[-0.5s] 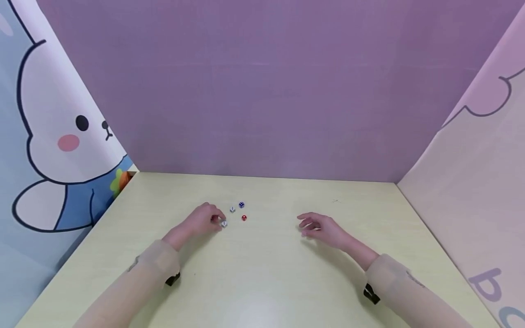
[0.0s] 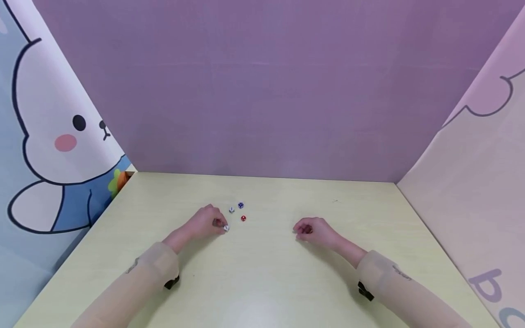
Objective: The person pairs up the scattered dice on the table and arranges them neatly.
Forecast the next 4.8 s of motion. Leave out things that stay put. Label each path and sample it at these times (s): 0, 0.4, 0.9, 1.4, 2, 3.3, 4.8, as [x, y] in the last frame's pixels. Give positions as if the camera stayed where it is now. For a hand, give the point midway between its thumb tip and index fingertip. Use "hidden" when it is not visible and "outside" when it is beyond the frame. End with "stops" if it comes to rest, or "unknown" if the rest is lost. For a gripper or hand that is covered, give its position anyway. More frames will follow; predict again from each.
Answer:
white die: [226, 228] [231, 235] [254, 244] [278, 240] [297, 236] stops
white die: [231, 210] [231, 210] [231, 210] [231, 210] [231, 210] hidden [233, 220]
left hand: [224, 231] [230, 239] [252, 248] [276, 243] [293, 239] [237, 208] [231, 223]

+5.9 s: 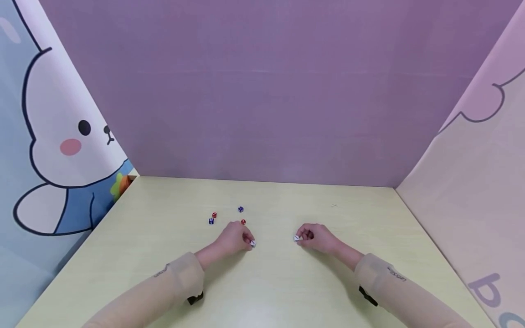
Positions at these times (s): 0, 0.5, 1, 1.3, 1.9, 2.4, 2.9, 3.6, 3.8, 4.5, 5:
white die: [253, 243] [269, 241] [284, 238] [290, 238] stops
blue die: [240, 210] [240, 210] [240, 210] [240, 210] [240, 210] [240, 210] [240, 210] [244, 208] [248, 208] [263, 218] [270, 231]
left hand: [251, 246] [268, 244] [283, 242] [288, 241] [289, 242] [268, 224] [238, 208] [242, 211] [246, 211] [261, 220] [267, 234]

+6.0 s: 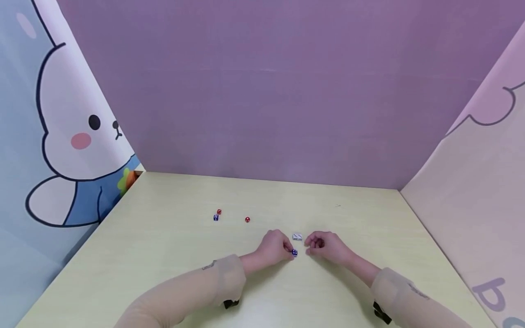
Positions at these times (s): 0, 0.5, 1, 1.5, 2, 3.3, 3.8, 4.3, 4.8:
blue die: [216, 218] [216, 218] [216, 218] [216, 218] hidden [224, 226] [234, 235] [255, 244] [281, 247]
left hand: [293, 257] [299, 251] [292, 249] [265, 234] [226, 215] [222, 228] [232, 238] [253, 247] [279, 251]

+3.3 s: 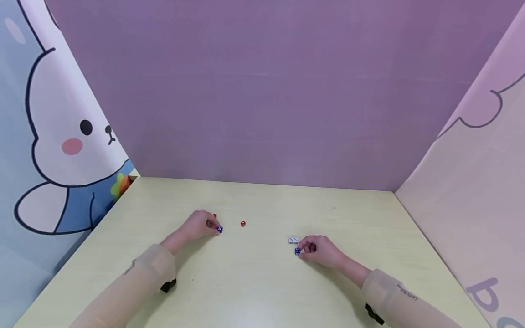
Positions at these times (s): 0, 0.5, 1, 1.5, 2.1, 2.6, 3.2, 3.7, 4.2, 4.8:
blue die: [220, 230] [230, 238] [251, 247] [277, 249] [292, 249] stops
red die: [243, 223] [243, 223] [243, 223] [243, 223] [243, 223] [243, 223] [243, 223] [242, 223] [247, 224] [251, 236]
left hand: [217, 232] [228, 242] [249, 250] [276, 254] [289, 253] [288, 253] [255, 226] [239, 224] [245, 227] [250, 239]

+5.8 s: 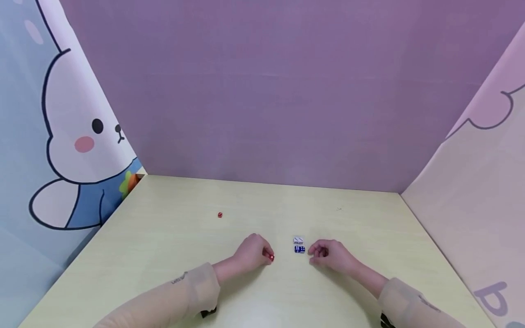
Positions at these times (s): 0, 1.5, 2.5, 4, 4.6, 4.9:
red die: [272, 257] [304, 262] stops
red die: [220, 215] [220, 215] [220, 215] [224, 218] [238, 227] [246, 234]
left hand: [270, 262] [304, 267] [270, 254] [224, 219] [238, 230] [245, 238]

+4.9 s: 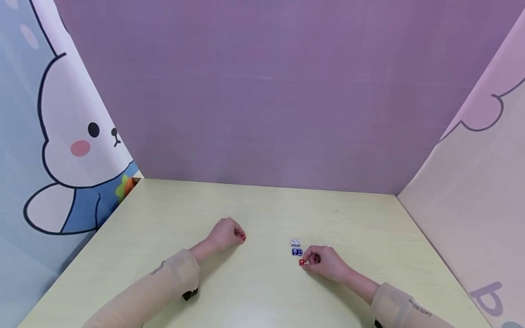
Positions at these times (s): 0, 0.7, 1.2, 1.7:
red die: [243, 237] [258, 252] [278, 262] [292, 263]
left hand: [242, 241] [256, 256] [277, 265] [291, 266]

